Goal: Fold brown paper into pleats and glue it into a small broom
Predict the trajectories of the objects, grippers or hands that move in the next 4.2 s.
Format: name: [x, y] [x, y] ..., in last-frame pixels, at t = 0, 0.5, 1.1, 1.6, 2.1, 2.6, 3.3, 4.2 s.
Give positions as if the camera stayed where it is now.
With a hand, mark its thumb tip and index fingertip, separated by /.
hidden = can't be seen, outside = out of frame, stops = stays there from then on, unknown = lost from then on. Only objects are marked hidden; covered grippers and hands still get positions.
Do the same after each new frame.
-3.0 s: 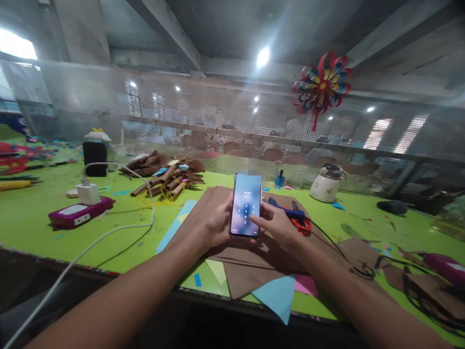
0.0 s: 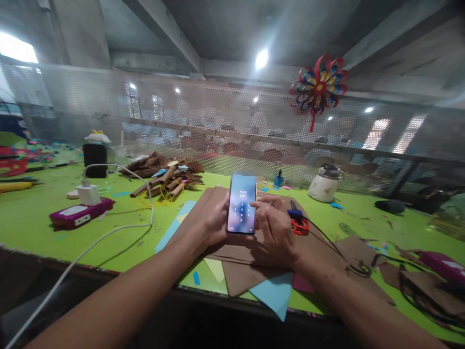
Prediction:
smartphone: [242, 204] [242, 204] [236, 198] [232, 195] [232, 196] [235, 198] [240, 202] [241, 203]
left hand: [236, 194]/[254, 206] [238, 195]/[253, 205] [229, 190]/[247, 202] [224, 188]/[242, 198] [224, 189]/[240, 197] [230, 191]/[240, 200] [233, 193]/[250, 202] [235, 194]/[253, 202]
right hand: [259, 219]/[249, 215] [244, 228]/[238, 225] [258, 223]/[249, 221] [253, 229]/[244, 223] [251, 229]/[243, 225] [251, 227]/[243, 219] [251, 224]/[244, 212] [246, 222]/[239, 205]

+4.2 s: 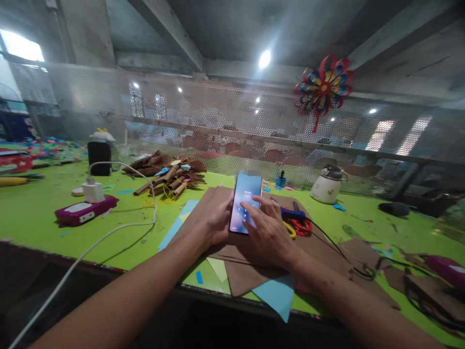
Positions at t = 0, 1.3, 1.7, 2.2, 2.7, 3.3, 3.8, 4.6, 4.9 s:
right hand: [249, 222]/[242, 204] [254, 224]/[249, 209] [251, 227]/[244, 214] [261, 215]/[256, 209] [259, 221]/[252, 210] [257, 224]/[250, 213] [263, 214]/[257, 208] [264, 208]/[266, 186] [263, 210]/[263, 187]

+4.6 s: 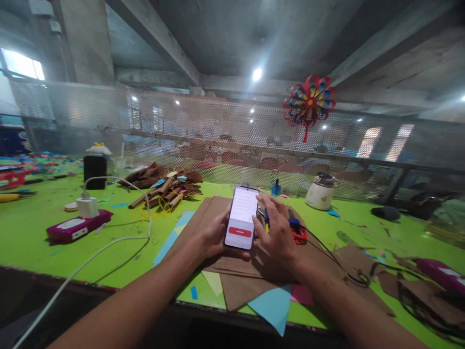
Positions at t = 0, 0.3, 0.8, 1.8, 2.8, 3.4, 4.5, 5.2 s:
right hand: [258, 218]/[259, 196] [257, 219]/[256, 198] [258, 219]/[259, 196] [258, 220]/[257, 198] [258, 220]/[257, 200] [260, 219]/[257, 199] [252, 229]/[245, 207] [253, 227]/[248, 204]

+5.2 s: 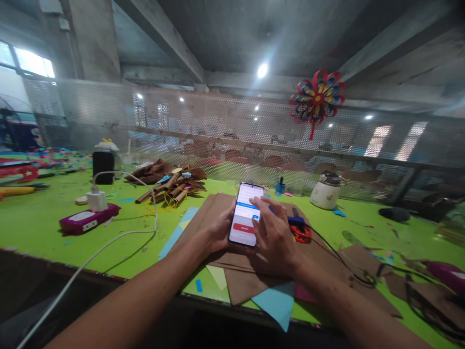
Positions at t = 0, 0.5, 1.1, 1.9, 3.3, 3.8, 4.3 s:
left hand: [241, 203]/[260, 215] [236, 200]/[258, 211] [233, 199]/[254, 207] [233, 199]/[257, 211] stops
right hand: [257, 223]/[252, 200] [264, 219]/[260, 203] [260, 223]/[255, 206] [265, 215]/[262, 210] [261, 214]/[257, 226] stops

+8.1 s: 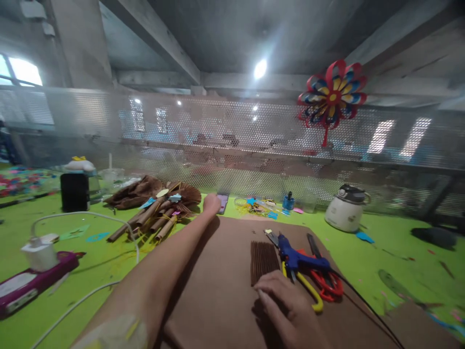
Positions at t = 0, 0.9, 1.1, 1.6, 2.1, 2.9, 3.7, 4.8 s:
pleated brown paper: [264, 262] [264, 262] [264, 262] [264, 262] [264, 262] [264, 262] [264, 262] [256, 255]
left hand: [227, 195]/[223, 192] [262, 286]/[268, 293] [259, 279]/[264, 281] [259, 276]/[260, 285] [254, 277]/[253, 288] [256, 288]/[252, 293] [253, 274]/[255, 270] [262, 290]/[256, 255]
right hand: [264, 295]/[256, 298] [286, 260]/[283, 268] [291, 257]/[285, 262] outside outside outside [282, 259]/[285, 260] [258, 277]/[264, 275]

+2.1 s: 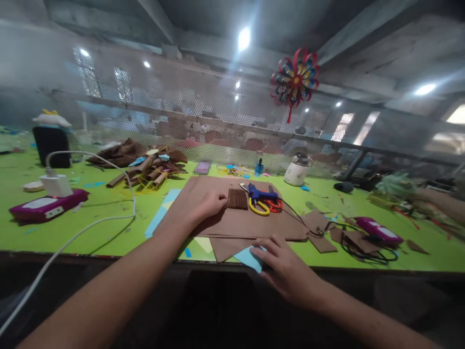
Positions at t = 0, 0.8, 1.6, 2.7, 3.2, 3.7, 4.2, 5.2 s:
pleated brown paper: [238, 199] [238, 199] [238, 199] [229, 194] [222, 188] [224, 184] [226, 185] [217, 182]
left hand: [227, 201]/[226, 207] [228, 203]/[225, 208] [227, 198]/[228, 198] [231, 202]/[229, 188] [228, 196]/[228, 189] [228, 191]/[230, 186] [232, 193]/[235, 192] [225, 188]/[226, 189]
right hand: [264, 272]/[249, 254] [233, 236]/[231, 244] [246, 192]/[248, 195] [230, 201]/[234, 204] [229, 198]/[227, 200] [230, 196]/[227, 200] [229, 199]/[224, 201] [225, 205]/[222, 207]

